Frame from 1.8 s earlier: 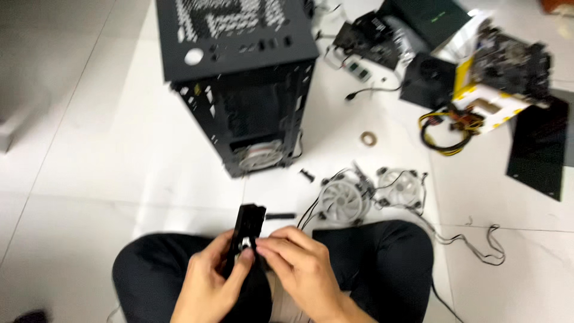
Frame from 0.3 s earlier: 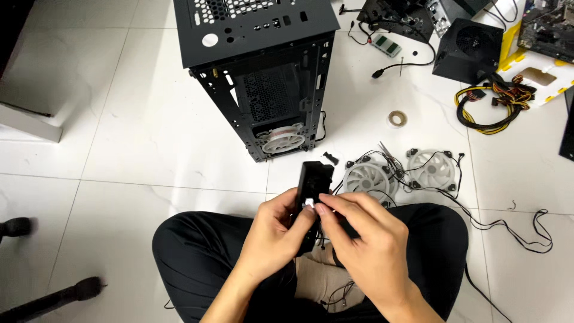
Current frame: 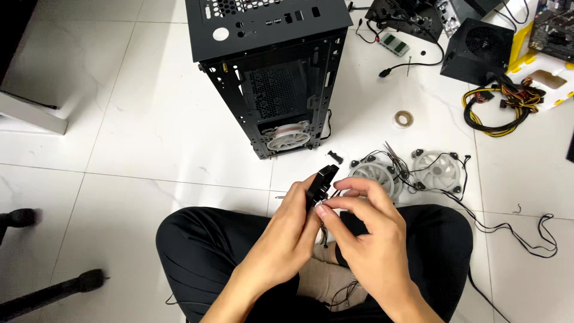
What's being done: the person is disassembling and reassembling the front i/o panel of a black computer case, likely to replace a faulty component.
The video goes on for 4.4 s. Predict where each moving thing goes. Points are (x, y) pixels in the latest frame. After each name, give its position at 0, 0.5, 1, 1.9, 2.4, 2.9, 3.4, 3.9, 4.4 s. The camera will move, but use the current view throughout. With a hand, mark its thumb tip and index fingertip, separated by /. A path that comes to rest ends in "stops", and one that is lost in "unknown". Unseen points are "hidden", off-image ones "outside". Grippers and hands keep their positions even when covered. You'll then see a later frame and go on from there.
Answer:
black front I/O panel with cables: (318, 190) (318, 196) (322, 211) (321, 215) (327, 226) (290, 185) (322, 194) (325, 192) (331, 191)
left hand: (320, 208)/(325, 172) (316, 212)/(323, 180) (308, 228)/(324, 194) (305, 235)/(323, 193) (317, 243)/(335, 207) (287, 201)/(292, 171) (322, 211)/(325, 172) (325, 208)/(328, 173) (328, 211)/(331, 172)
right hand: (323, 208)/(325, 202) (323, 217)/(318, 217) (322, 230)/(317, 233) (318, 232)/(309, 231) (322, 244)/(316, 233) (338, 230)/(334, 233) (336, 207)/(336, 208) (338, 209)/(337, 201) (338, 212)/(337, 215)

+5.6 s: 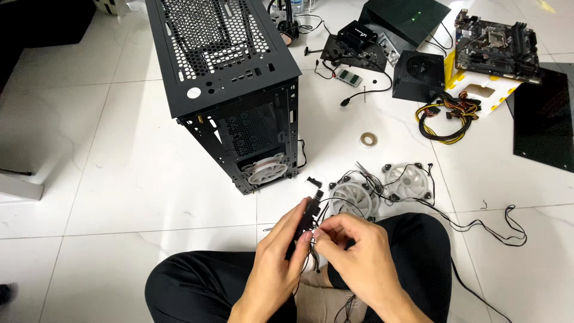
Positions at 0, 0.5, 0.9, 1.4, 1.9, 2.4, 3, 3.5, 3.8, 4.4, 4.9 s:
black front I/O panel with cables: (307, 220) (316, 222) (312, 226) (306, 238) (309, 240) (297, 239) (290, 233) (262, 226) (270, 233) (272, 238) (224, 241)
left hand: (309, 236)/(306, 201) (315, 242)/(314, 204) (312, 248)/(308, 207) (300, 257)/(305, 224) (303, 259)/(303, 226) (292, 250)/(295, 224) (291, 247)/(288, 216) (266, 237)/(266, 216) (276, 244)/(273, 223) (275, 247)/(269, 219) (222, 227)/(225, 208)
right hand: (318, 236)/(318, 237) (318, 238)/(316, 235) (314, 240)/(309, 245) (316, 252)/(328, 196) (312, 255)/(316, 212) (320, 249)/(322, 198) (304, 246)/(303, 232) (300, 245)/(297, 242) (293, 243)/(288, 245) (305, 244)/(296, 243) (339, 223)/(338, 216)

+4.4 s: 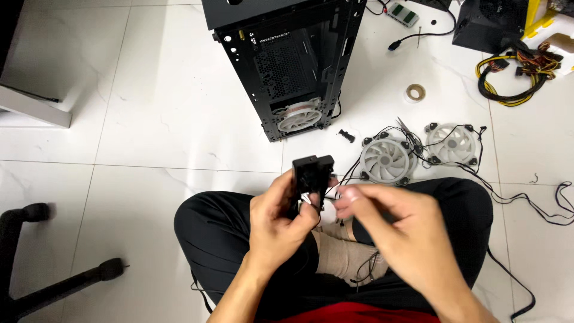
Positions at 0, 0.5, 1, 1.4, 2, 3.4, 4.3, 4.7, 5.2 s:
black front I/O panel with cables: (311, 187) (254, 185) (347, 181) (371, 112) (347, 130) (377, 90) (377, 107) (378, 107) (381, 104)
left hand: (313, 197)/(310, 166) (254, 170)/(257, 150) (332, 163)/(344, 164) (366, 102)/(381, 113) (333, 133)/(347, 126) (376, 80)/(382, 83) (377, 102)/(382, 104) (379, 101)/(384, 104) (382, 97)/(387, 101)
right hand: (350, 197)/(337, 195) (373, 181)/(371, 173) (412, 105)/(409, 109) (467, 22)/(464, 22) outside outside outside outside outside

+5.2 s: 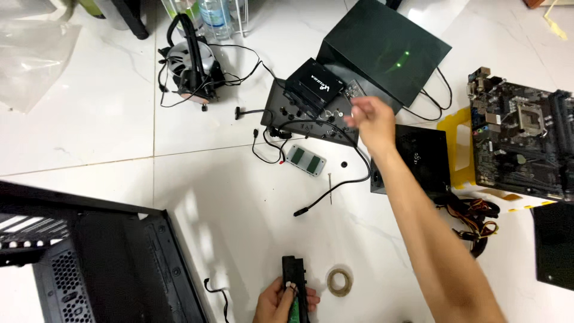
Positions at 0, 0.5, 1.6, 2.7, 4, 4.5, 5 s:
black front I/O panel with cables: (294, 292) outside hidden hidden hidden hidden hidden
left hand: (293, 283)/(302, 281) (292, 317)/(303, 309) unknown
right hand: (354, 110)/(351, 104) outside unknown

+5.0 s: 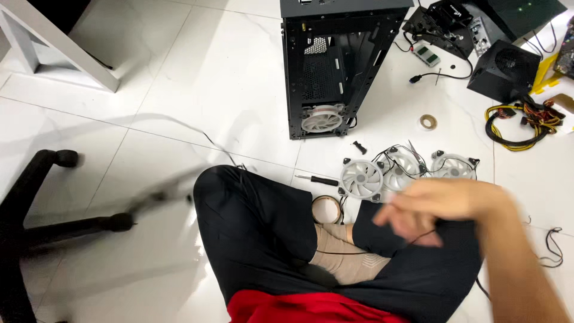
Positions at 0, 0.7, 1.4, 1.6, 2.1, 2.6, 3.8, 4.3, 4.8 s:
black front I/O panel with cables: hidden (280, 157) (318, 148) (318, 148) (321, 148) (323, 153) (317, 164) stops
black-handled screwdriver: (317, 179) (329, 173) (360, 156) (358, 158) (356, 160) (360, 173) (350, 185) (351, 186) (351, 192)
left hand: outside/(8, 71) (278, 152)/(285, 137) (322, 154)/(325, 141) (324, 154)/(327, 142) (327, 157)/(325, 140) (329, 165)/(324, 134) (321, 174)/(317, 147) stops
right hand: (386, 200)/(371, 207) (401, 152)/(404, 155) (368, 177)/(364, 158) (367, 178)/(362, 160) (365, 188)/(362, 165) (360, 199)/(370, 182) (348, 205)/(349, 186) (360, 190)/(339, 193) (357, 192)/(335, 200)

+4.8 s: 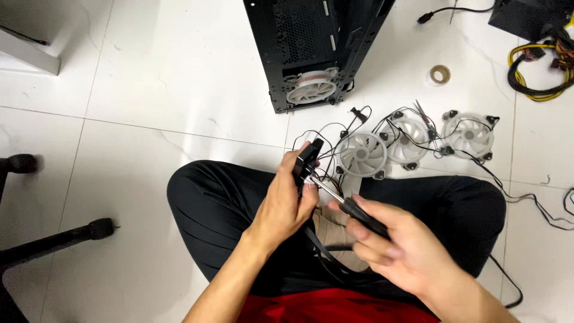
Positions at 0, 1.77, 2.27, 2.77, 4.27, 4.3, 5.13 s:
black front I/O panel with cables: (306, 167) (321, 162) (319, 158) (320, 167) (231, 181) (230, 182) (63, 234)
black-handled screwdriver: (351, 208) (359, 208) (356, 202) (355, 206) (279, 214) (277, 214) (326, 141)
left hand: (312, 179)/(305, 144) (321, 181)/(319, 151) (318, 177)/(320, 146) (319, 183)/(320, 150) (237, 190)/(242, 176) (236, 191)/(240, 176) (6, 279)/(52, 179)
right hand: (358, 197)/(330, 207) (363, 201)/(340, 209) (360, 196)/(340, 201) (352, 199)/(339, 211) (280, 225)/(271, 198) (278, 228)/(268, 199) (330, 146)/(327, 135)

